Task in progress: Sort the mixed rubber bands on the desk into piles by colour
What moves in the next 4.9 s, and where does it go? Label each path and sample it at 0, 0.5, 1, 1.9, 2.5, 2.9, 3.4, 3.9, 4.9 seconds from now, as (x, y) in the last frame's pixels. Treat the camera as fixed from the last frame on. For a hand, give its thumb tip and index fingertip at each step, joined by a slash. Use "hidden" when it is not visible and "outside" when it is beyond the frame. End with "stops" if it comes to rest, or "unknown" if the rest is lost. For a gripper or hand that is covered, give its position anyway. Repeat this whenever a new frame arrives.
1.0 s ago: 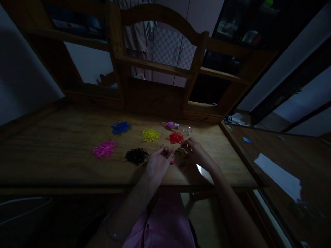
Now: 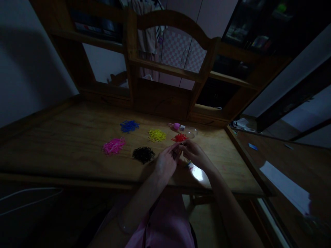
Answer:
bunch of black rubber bands: (174, 153) (172, 154) (175, 156) (154, 163) (161, 164) (172, 165) (161, 161) (159, 161) (163, 161)
left hand: (173, 147)/(178, 142) (171, 147)/(176, 141) (174, 148)/(178, 145) (155, 156)/(155, 154) (160, 159)/(161, 156) (170, 159)/(171, 149) (162, 156)/(162, 157) (160, 155)/(160, 156) (161, 161)/(167, 156)
right hand: (181, 146)/(181, 147) (186, 144)/(185, 141) (182, 150)/(181, 147) (177, 152)/(173, 147) (185, 157)/(184, 157) (176, 160)/(173, 159) (184, 153)/(182, 153) (180, 163)/(177, 163) (182, 155)/(180, 156)

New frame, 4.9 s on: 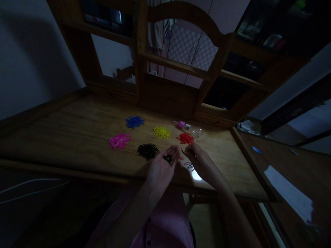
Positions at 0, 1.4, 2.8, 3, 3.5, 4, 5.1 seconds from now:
bunch of pink rubber bands: hidden (174, 164) (164, 158) (145, 152) (100, 137) hidden hidden
left hand: (166, 159)/(172, 155) (170, 157)/(173, 156) (170, 160)/(177, 160) (161, 164)/(168, 161) (99, 133)/(110, 129) (103, 130)/(114, 128) (188, 155)/(192, 156)
right hand: (187, 154)/(185, 155) (190, 157)/(188, 157) (171, 158)/(167, 156) (155, 155)/(152, 153) (185, 145)/(180, 142) (175, 161)/(176, 161) (213, 150)/(212, 152)

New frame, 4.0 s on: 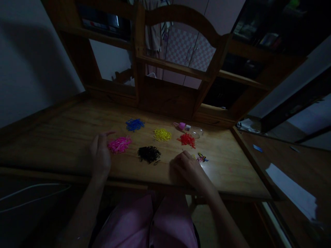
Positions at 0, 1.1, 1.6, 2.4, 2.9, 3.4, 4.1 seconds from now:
left hand: (103, 135)/(114, 132) (189, 156)/(194, 157) (162, 129)/(162, 129) (179, 150)/(181, 152) unknown
right hand: (177, 163)/(177, 163) (215, 151)/(213, 152) (167, 130)/(167, 131) (215, 155)/(211, 155) (215, 159)/(211, 159) (209, 163)/(204, 161) (214, 157)/(212, 158)

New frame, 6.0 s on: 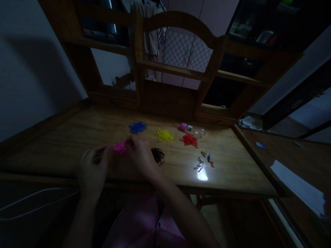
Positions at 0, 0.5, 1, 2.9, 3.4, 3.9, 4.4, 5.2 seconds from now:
left hand: (110, 150)/(107, 148) (119, 151)/(118, 148) (199, 165)/(199, 164) (106, 155)/(100, 151) (141, 154)/(137, 150) (129, 156)/(132, 152) (193, 159)/(198, 158) (202, 153)/(205, 151)
right hand: (128, 145)/(125, 144) (196, 157)/(194, 156) (210, 155)/(210, 157) (126, 141)/(123, 141) (142, 149)/(141, 145) (136, 124)/(134, 122) (209, 145)/(208, 145) (207, 148)/(204, 148)

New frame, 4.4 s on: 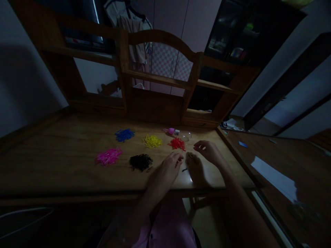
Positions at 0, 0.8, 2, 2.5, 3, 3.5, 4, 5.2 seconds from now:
small bunch of black rubber bands: hidden hidden (191, 161) (190, 151) (188, 156) (175, 163) (128, 156) hidden
left hand: (181, 162)/(185, 161) (189, 156)/(192, 153) (189, 162)/(193, 161) (187, 154)/(189, 154) (183, 163)/(186, 156) (170, 160)/(174, 155) (118, 152)/(132, 144) (128, 153)/(137, 150)
right hand: (195, 148)/(194, 147) (193, 151)/(191, 150) (203, 153)/(201, 153) (196, 159)/(197, 162) (190, 156)/(189, 157) (201, 158)/(196, 156) (193, 168)/(189, 166) (175, 158)/(171, 156)

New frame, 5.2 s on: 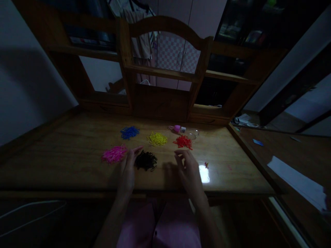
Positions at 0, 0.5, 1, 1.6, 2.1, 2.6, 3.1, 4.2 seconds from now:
red rubber band: (206, 165) (206, 165) (206, 165) (205, 164) (204, 163) (202, 163) (183, 147) hidden
right hand: (180, 158)/(175, 155) (195, 163)/(189, 161) (172, 137)/(169, 130) (213, 165)/(212, 162) (210, 164)/(210, 164) (212, 159)/(207, 157) (184, 149)/(183, 150) (202, 159)/(203, 161)

